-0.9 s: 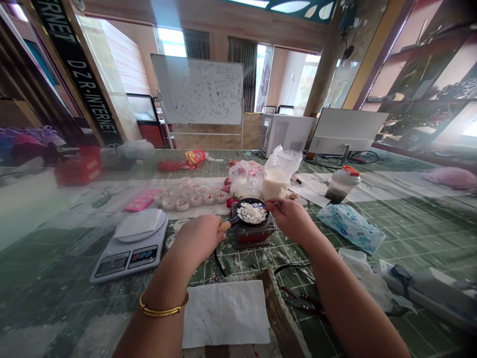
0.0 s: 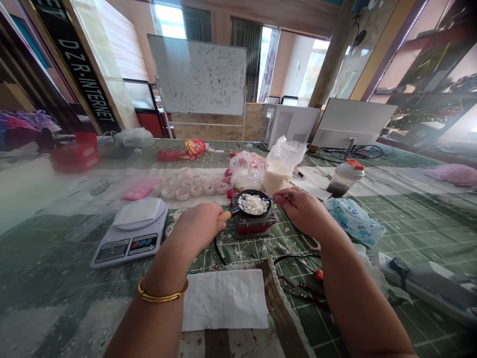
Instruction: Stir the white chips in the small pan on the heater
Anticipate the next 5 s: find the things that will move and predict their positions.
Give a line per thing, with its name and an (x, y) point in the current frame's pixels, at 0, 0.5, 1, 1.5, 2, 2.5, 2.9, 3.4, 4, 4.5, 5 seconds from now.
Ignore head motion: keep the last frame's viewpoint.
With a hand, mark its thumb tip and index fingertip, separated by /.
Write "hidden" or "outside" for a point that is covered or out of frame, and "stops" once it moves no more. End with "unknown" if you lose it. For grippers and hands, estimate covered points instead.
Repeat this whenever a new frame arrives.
thin blue stirring stick: (268, 200) (258, 204) (267, 200) (270, 206) (281, 198) (278, 195) (272, 200) (276, 196) (265, 199) (260, 204) (271, 198)
right hand: (281, 197)/(276, 198) (261, 211)/(256, 210) (273, 199)/(267, 203) (282, 194)/(277, 203) (291, 189)/(288, 197) (288, 192)/(282, 193) (285, 194)/(280, 198) (287, 195)/(282, 198) (276, 199)/(270, 200) (271, 203)/(263, 205) (277, 196)/(271, 197)

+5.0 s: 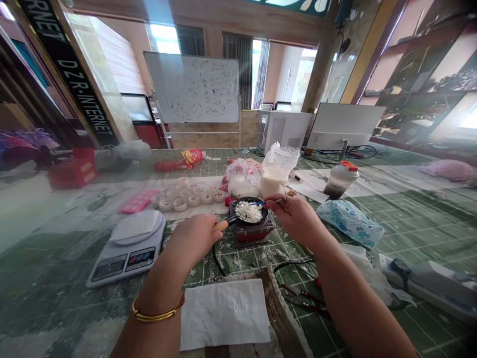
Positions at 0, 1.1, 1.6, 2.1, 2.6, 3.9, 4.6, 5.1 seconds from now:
thin blue stirring stick: (265, 205) (259, 212) (272, 199) (257, 204) (253, 204) (260, 207) (259, 208) (270, 205)
right hand: (270, 203)/(265, 203) (273, 205)/(268, 209) (278, 196)/(276, 200) (264, 202)/(260, 203) (260, 206)/(254, 205) (269, 206)/(263, 206) (270, 205)/(264, 207) (277, 202)/(273, 205)

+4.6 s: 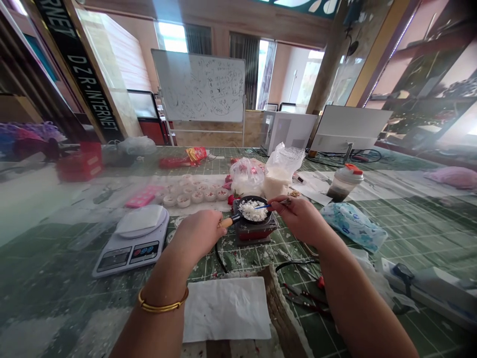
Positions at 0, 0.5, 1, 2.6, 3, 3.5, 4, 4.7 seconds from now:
thin blue stirring stick: (263, 207) (274, 204) (267, 216) (269, 218) (270, 223) (271, 206) (269, 202) (278, 199)
right hand: (274, 203)/(268, 205) (282, 201)/(277, 204) (279, 225)/(266, 221) (285, 213)/(276, 200) (280, 232)/(261, 203) (278, 204)/(273, 205) (280, 198)/(275, 199) (293, 194)/(289, 194)

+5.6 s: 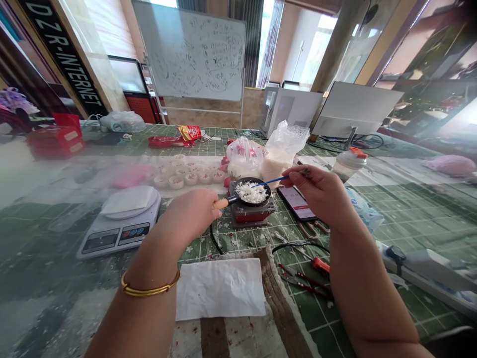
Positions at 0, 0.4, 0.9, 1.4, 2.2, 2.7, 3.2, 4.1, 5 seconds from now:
thin blue stirring stick: (277, 180) (273, 196) (270, 201) (270, 201) (270, 201) (270, 201) (270, 201) (270, 201) (263, 197)
left hand: (221, 211)/(213, 216) (226, 207)/(216, 212) (225, 206)/(218, 202) (225, 206)/(219, 207) (224, 206)/(214, 212) stops
right hand: (287, 178)/(280, 177) (285, 215)/(271, 194) (280, 208)/(274, 206) (276, 218)/(272, 218) (278, 221)/(275, 219) (279, 224)/(275, 222) (277, 222)/(275, 225) (256, 179)/(250, 177) (279, 212)/(267, 198)

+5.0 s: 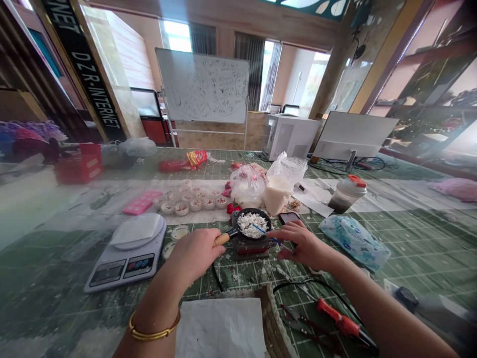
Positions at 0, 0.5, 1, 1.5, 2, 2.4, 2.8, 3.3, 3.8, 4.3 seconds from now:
thin blue stirring stick: (264, 232) (262, 226) (265, 217) (258, 216) (250, 223) (266, 214) (268, 218) (261, 217) (272, 215) (252, 261)
left hand: (223, 246)/(216, 250) (223, 245)/(215, 251) (222, 243)/(216, 248) (223, 243)/(217, 247) (223, 243)/(217, 248) (223, 241)/(216, 247) (224, 240)/(218, 246) (224, 240)/(220, 241) stops
right hand: (279, 252)/(268, 236) (274, 229)/(266, 226) (271, 215)/(264, 213) (267, 212)/(260, 212) (267, 217)/(261, 218) (278, 211)/(273, 213) (281, 213)/(274, 217) (277, 213)/(271, 215) (281, 217)/(274, 215) (282, 233)/(273, 225)

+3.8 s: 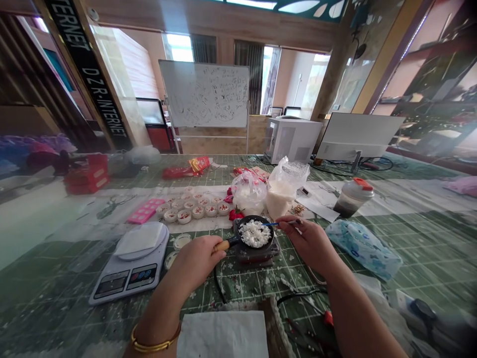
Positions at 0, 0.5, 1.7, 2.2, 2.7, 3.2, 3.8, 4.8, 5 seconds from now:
thin blue stirring stick: (272, 224) (253, 272) (253, 272) (253, 272) (253, 272) (233, 281) (288, 231) (266, 225) (259, 226)
right hand: (281, 226)/(274, 224) (283, 243)/(273, 234) (272, 222)/(267, 218) (278, 232)/(276, 228) (272, 274)/(280, 280) (258, 293)/(248, 288) (311, 259)/(288, 238) (274, 227)/(267, 223) (271, 229)/(264, 225)

